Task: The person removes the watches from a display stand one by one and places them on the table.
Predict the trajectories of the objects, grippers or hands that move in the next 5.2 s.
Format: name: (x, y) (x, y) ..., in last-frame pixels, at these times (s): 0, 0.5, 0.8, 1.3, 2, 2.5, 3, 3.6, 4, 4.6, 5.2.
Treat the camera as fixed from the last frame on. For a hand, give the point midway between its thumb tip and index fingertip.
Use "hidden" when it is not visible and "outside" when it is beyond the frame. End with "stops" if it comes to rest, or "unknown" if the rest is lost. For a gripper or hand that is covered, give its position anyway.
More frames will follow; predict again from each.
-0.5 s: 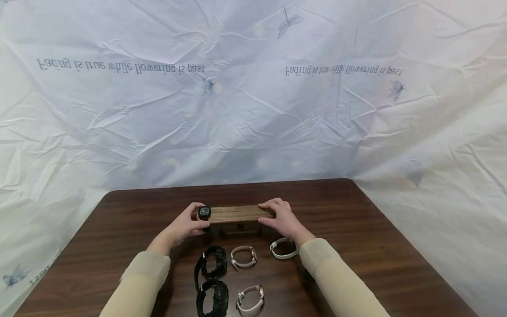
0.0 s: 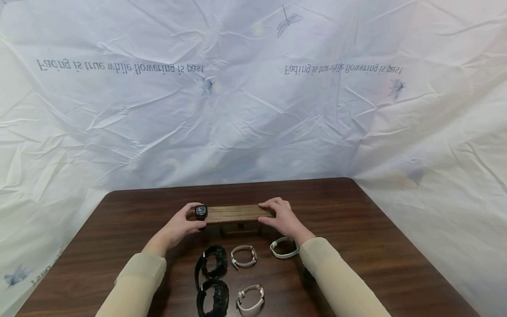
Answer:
black watch with slim strap: (201, 212) (194, 214) (188, 210) (195, 208) (256, 243) (273, 256) (280, 269) (286, 280) (287, 285) (285, 289) (288, 290)
left hand: (204, 215) (197, 218) (192, 214) (198, 211) (259, 246) (276, 261) (284, 274) (292, 286) (292, 289) (285, 290) (287, 292)

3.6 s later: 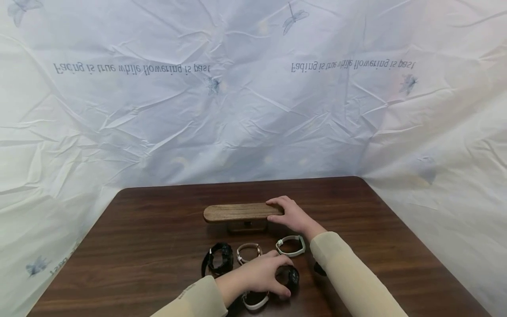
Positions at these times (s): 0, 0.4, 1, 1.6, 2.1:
black watch with slim strap: (290, 278) (290, 284) (288, 288) stops
left hand: (296, 284) (295, 287) (288, 288) (291, 290) (282, 264)

